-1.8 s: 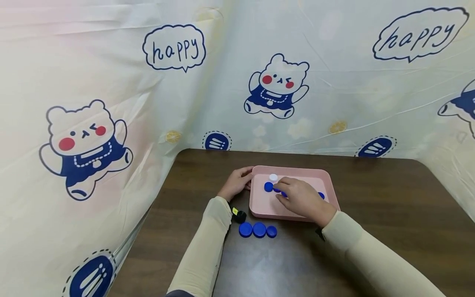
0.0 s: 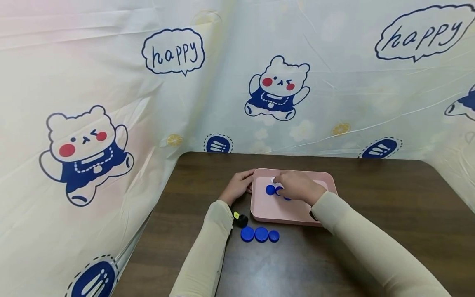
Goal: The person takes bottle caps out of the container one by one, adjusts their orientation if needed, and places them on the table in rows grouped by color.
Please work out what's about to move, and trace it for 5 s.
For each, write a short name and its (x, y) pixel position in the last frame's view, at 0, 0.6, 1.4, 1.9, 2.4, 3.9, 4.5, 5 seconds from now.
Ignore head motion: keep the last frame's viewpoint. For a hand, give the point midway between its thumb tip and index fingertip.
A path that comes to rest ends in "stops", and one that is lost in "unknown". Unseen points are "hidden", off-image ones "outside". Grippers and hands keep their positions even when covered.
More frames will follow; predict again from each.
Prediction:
blue bottle cap: (279, 190) (279, 191) (279, 190) (280, 191) (280, 189) (288, 181) (293, 182) (298, 191)
right hand: (269, 188) (271, 192) (269, 193) (270, 192) (271, 190) (277, 183) (281, 184) (286, 193)

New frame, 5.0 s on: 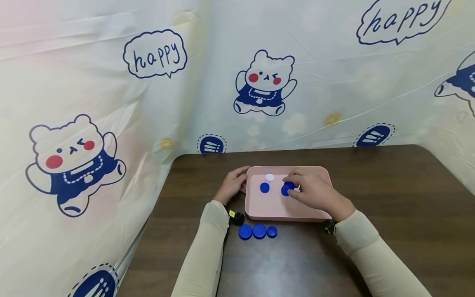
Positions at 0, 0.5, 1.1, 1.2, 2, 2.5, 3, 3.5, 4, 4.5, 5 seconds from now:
blue bottle cap: (289, 186) (292, 198) (292, 210) (291, 212) (287, 225) (285, 228) stops
right hand: (278, 189) (281, 200) (281, 213) (280, 215) (276, 228) (274, 230) stops

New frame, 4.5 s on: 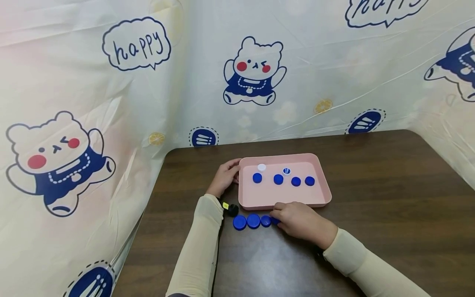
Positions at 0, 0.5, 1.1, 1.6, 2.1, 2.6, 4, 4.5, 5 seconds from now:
right hand: (267, 223) (267, 223) (267, 222) (267, 223) (267, 223) (267, 222) (285, 213) (281, 197) (272, 187)

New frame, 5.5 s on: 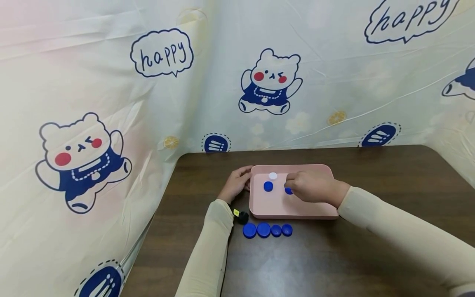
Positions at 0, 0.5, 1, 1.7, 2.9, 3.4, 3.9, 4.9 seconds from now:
right hand: (282, 190) (273, 190) (268, 194) (261, 192) (256, 192) stops

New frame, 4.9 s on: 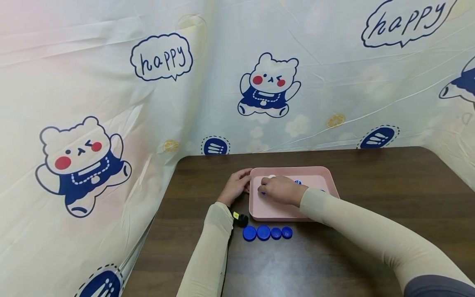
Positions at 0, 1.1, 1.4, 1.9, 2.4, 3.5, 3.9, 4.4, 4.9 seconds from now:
blue bottle cap: (265, 190) (274, 188) (276, 188) (279, 189) (282, 189) (289, 193) (292, 195) (297, 195) (299, 202)
right hand: (255, 194) (263, 193) (265, 193) (269, 194) (271, 194) (279, 198) (283, 201) (287, 201) (290, 208)

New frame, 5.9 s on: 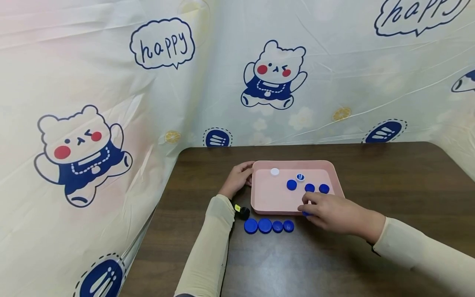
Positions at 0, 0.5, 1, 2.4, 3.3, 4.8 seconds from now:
blue bottle cap: (307, 210) (307, 217) (306, 223) (301, 228) (299, 226) hidden
right hand: (296, 216) (296, 222) (297, 226) (292, 232) (290, 230) unknown

